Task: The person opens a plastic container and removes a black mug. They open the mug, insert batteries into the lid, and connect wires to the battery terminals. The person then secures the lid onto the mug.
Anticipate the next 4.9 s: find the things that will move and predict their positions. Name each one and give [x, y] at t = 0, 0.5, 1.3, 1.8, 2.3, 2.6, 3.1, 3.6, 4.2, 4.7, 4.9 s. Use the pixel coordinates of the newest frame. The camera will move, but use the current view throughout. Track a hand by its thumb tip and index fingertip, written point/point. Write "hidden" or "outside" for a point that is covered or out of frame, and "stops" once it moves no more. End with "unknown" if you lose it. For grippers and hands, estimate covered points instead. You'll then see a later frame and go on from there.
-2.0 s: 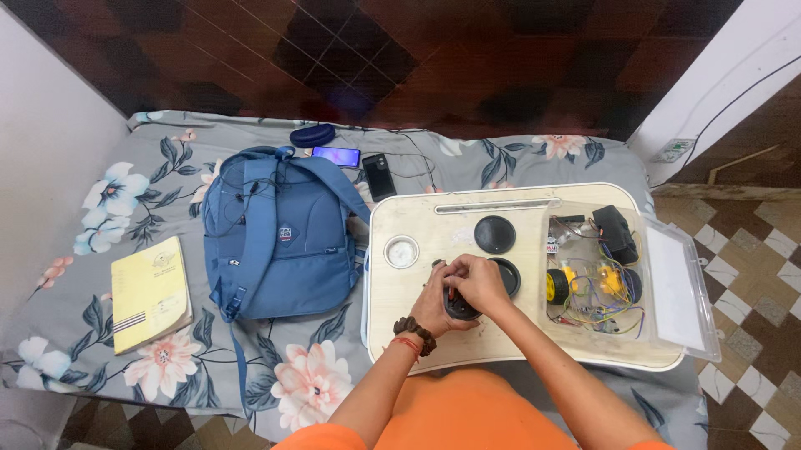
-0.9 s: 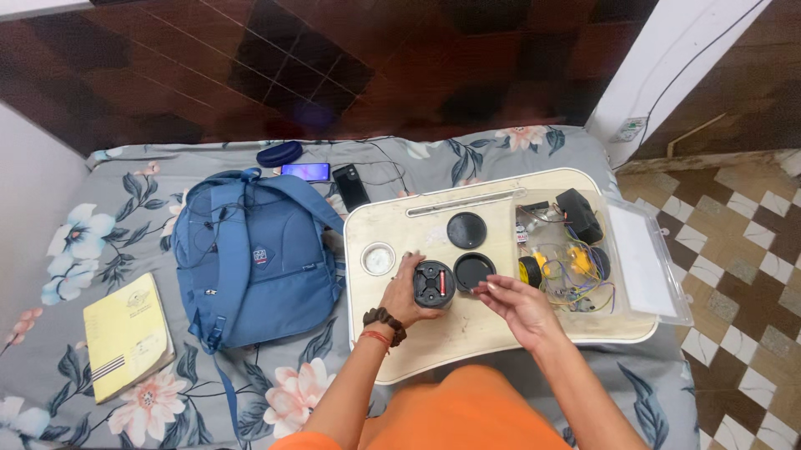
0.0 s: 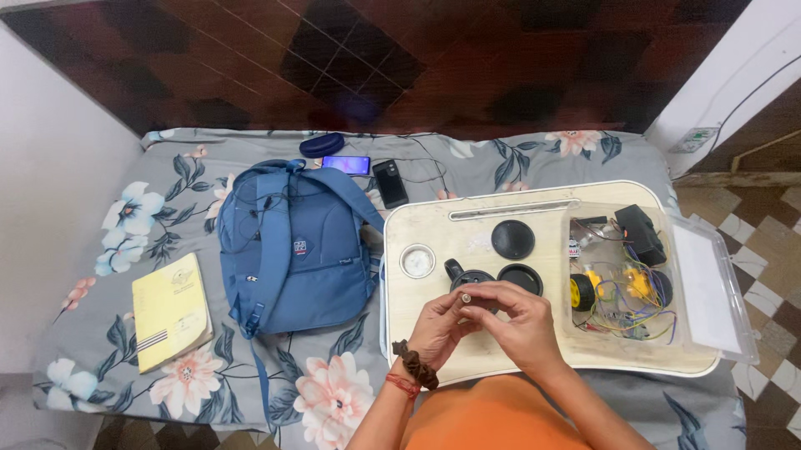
red battery: [466, 297] [428, 272] [403, 266] stops
red battery: [486, 301] [486, 301] [486, 301] [486, 301] [486, 301] [487, 299] [487, 298] [487, 298] [488, 299] [496, 292] [499, 290]
left hand: [461, 297]/[478, 288] [424, 276]/[428, 267] [412, 264]/[412, 249] [496, 330]/[477, 263] [492, 323]/[474, 268] [493, 322]/[474, 267] [492, 323]/[474, 268] [492, 315]/[473, 269] [492, 320]/[472, 267] stops
right hand: [471, 310]/[469, 294] [480, 297]/[479, 283] [534, 292]/[532, 283] [506, 303]/[504, 292] [491, 284]/[490, 283] [491, 295]/[490, 289] [492, 305]/[490, 292] [492, 308]/[495, 297] [493, 311]/[484, 287] [500, 313]/[485, 305] [502, 306]/[486, 292]

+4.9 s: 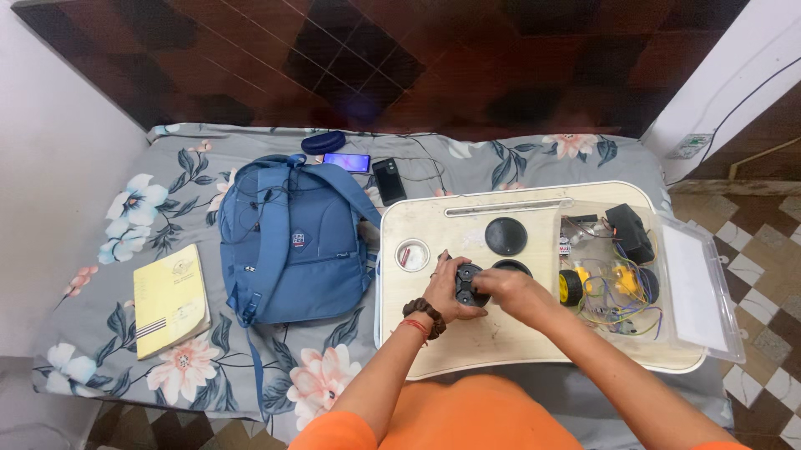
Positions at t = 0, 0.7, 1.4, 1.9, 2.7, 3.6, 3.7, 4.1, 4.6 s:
red battery: [490, 280] [500, 273] [447, 282] [432, 269] [415, 252] stops
wired robot chassis with yellow wheels: [607, 286] [607, 286] [607, 286] [607, 286] [607, 286] [607, 286] [607, 286] [607, 286] [595, 274]
left hand: [482, 315]/[467, 261] [487, 319]/[464, 253] [443, 286]/[441, 273] [410, 251]/[412, 252] [369, 256]/[377, 249] [470, 341]/[456, 287] [485, 344]/[475, 298] [553, 334]/[563, 300] [564, 311]/[576, 290]
right hand: [492, 295]/[477, 282] [514, 271]/[504, 266] [459, 286]/[447, 284] [469, 288]/[453, 289] [413, 261]/[403, 247] [530, 363]/[529, 332] [561, 363]/[565, 335] [642, 331]/[644, 308] [619, 311]/[600, 286]

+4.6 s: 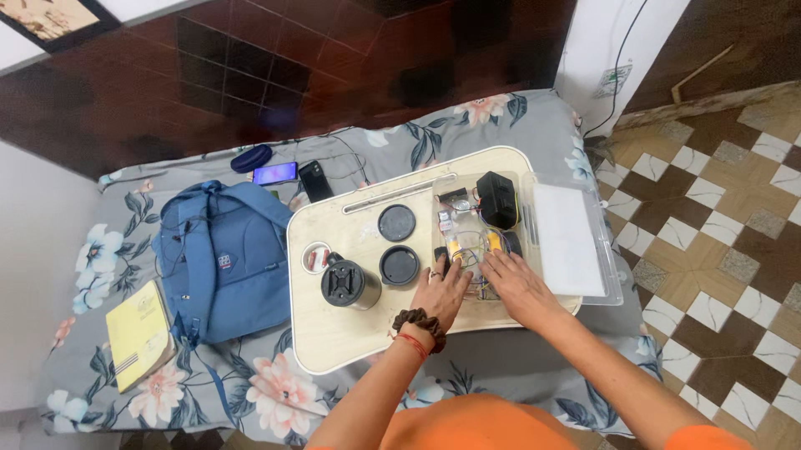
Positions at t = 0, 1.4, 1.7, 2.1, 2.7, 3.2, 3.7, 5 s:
wired robot chassis with yellow wheels: [476, 252] [484, 236] [487, 234] [489, 238] [488, 239] [497, 241] [496, 237] [483, 257]
left hand: [455, 293]/[467, 271] [455, 237]/[477, 231] [456, 241]/[478, 233] [457, 243]/[477, 235] [465, 247]/[477, 233] [473, 249]/[490, 238] [463, 237]/[483, 230] [459, 312]/[479, 273]
right hand: [506, 285]/[483, 263] [451, 276]/[448, 265] [434, 267]/[431, 247] [439, 273]/[441, 255] [459, 279]/[460, 276] [462, 278]/[467, 277] [486, 293]/[483, 280] [523, 292]/[516, 287]

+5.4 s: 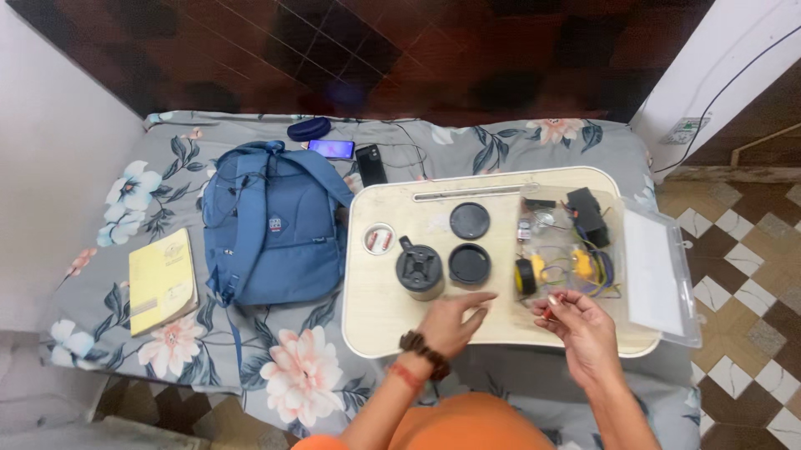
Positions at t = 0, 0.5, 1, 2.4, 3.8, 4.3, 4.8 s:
red battery: [551, 307] [433, 314] [423, 302] [432, 288] hidden hidden hidden
left hand: [480, 317]/[490, 294] [370, 282]/[374, 269] [396, 257]/[402, 252] [393, 298]/[392, 277] [407, 304]/[404, 247] [412, 304]/[400, 247] [413, 306]/[397, 252]
right hand: [555, 300]/[550, 295] [444, 304]/[438, 299] [432, 289]/[428, 286] [439, 277]/[436, 277] [397, 266]/[403, 248] [403, 262]/[407, 250] [404, 256]/[405, 258]

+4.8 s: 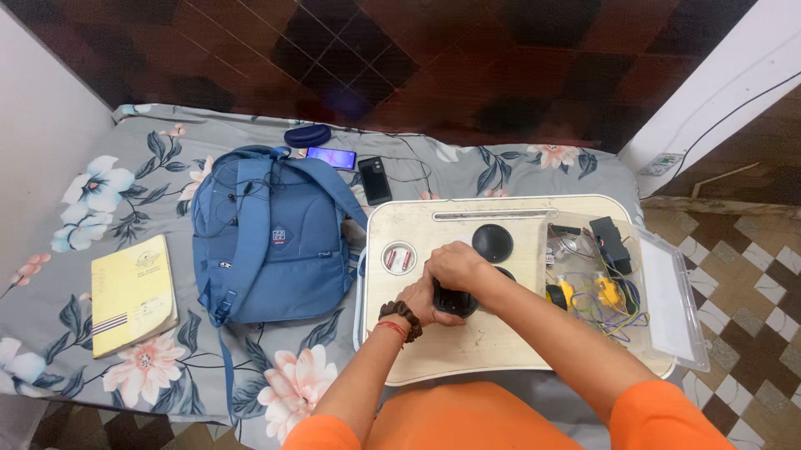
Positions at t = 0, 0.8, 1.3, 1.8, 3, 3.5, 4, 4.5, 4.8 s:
red battery: hidden hidden hidden hidden [473, 286] [466, 291] [479, 293] [462, 288] [449, 292]
left hand: [459, 325]/[433, 268] [459, 324]/[438, 281] [460, 324]/[441, 287] [459, 325]/[442, 261] stops
right hand: [443, 273]/[442, 274] [441, 274]/[440, 274] [439, 273]/[439, 276] [487, 267]/[496, 274] [472, 303]/[469, 282] [475, 296]/[466, 286] [480, 284]/[471, 276] [466, 294]/[461, 284] [456, 288]/[457, 278]

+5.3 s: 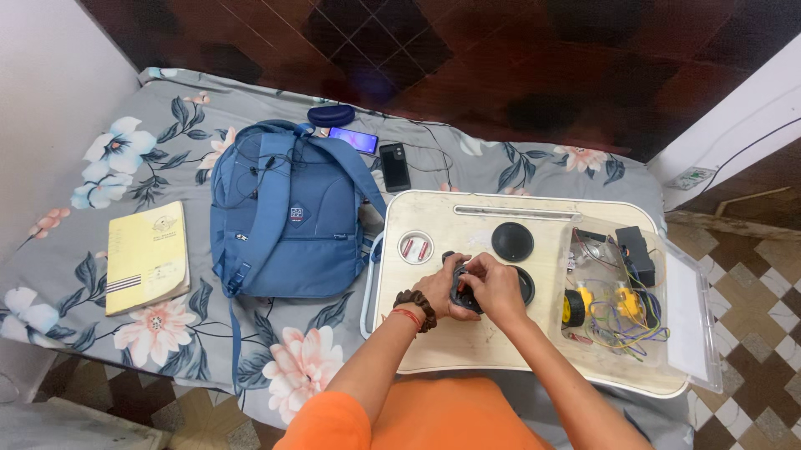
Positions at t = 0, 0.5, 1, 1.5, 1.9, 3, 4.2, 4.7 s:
left hand: [476, 321]/[463, 257] [476, 319]/[463, 256] [469, 313]/[466, 256] [468, 311]/[468, 259] [469, 315]/[466, 260] [483, 321]/[472, 249] [575, 335]/[593, 318] [581, 346]/[596, 323]
right hand: [464, 276]/[469, 270] [463, 274]/[465, 265] [460, 288]/[466, 274] [457, 307]/[465, 279] [468, 303]/[473, 280] [498, 329]/[507, 305] [620, 332]/[614, 320] [621, 354]/[612, 340]

